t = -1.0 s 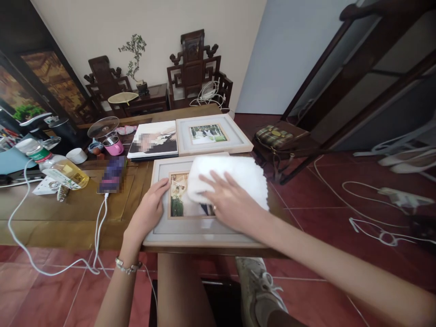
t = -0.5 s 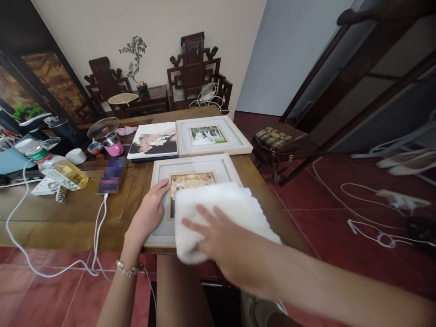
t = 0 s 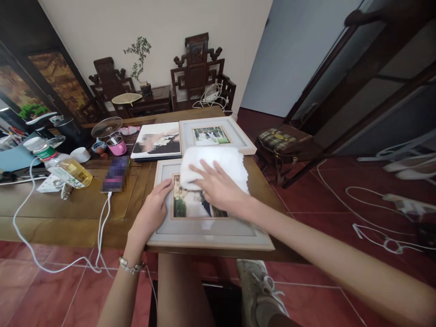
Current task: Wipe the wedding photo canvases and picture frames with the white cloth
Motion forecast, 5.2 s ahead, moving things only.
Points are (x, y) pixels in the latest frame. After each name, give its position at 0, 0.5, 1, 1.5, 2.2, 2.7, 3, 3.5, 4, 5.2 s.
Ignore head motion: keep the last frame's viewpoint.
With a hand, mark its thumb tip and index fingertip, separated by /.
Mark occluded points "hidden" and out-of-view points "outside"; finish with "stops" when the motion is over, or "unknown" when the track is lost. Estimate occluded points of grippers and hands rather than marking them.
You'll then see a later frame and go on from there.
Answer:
white cloth: (215, 169) (221, 222) (200, 168) (224, 214) (207, 159) (262, 222) (256, 217) (276, 217) (278, 222) (278, 222)
wooden frame with golden-toned wedding photo: (202, 202) (202, 202) (202, 202) (202, 202) (202, 202) (202, 202) (202, 197) (155, 171) (236, 117) (347, 48)
wooden frame with green garden wedding photo: (212, 135) (212, 135) (212, 135) (212, 135) (212, 135) (212, 135) (212, 135) (212, 135) hidden (233, 130)
left hand: (161, 199)/(176, 185) (171, 194)/(175, 180) (168, 189)/(171, 174) (170, 192)/(172, 178) (161, 199)/(177, 185) (163, 194)/(164, 175) (168, 199)/(166, 194) (109, 196)/(112, 185) (162, 132)/(172, 132) (184, 160)/(184, 152)
right hand: (207, 192)/(191, 185) (226, 257)/(199, 257) (192, 189)/(178, 181) (221, 255)/(201, 256) (206, 179)/(192, 180) (271, 261)/(233, 257) (279, 250)/(240, 238) (269, 246)/(269, 257) (274, 147)/(270, 135) outside

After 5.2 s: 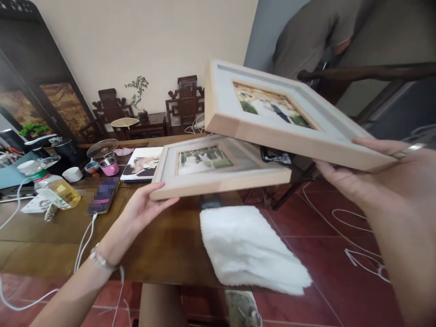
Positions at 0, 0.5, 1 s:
wooden frame with golden-toned wedding photo: (279, 111) (214, 160) (200, 161)
wooden frame with green garden wedding photo: (206, 162) (151, 220) (148, 227)
left hand: (165, 187)/(166, 179) (105, 267)/(101, 260) (104, 264)/(106, 246)
right hand: (347, 148)/(349, 120) (246, 166)/(246, 159) (224, 167)/(228, 161)

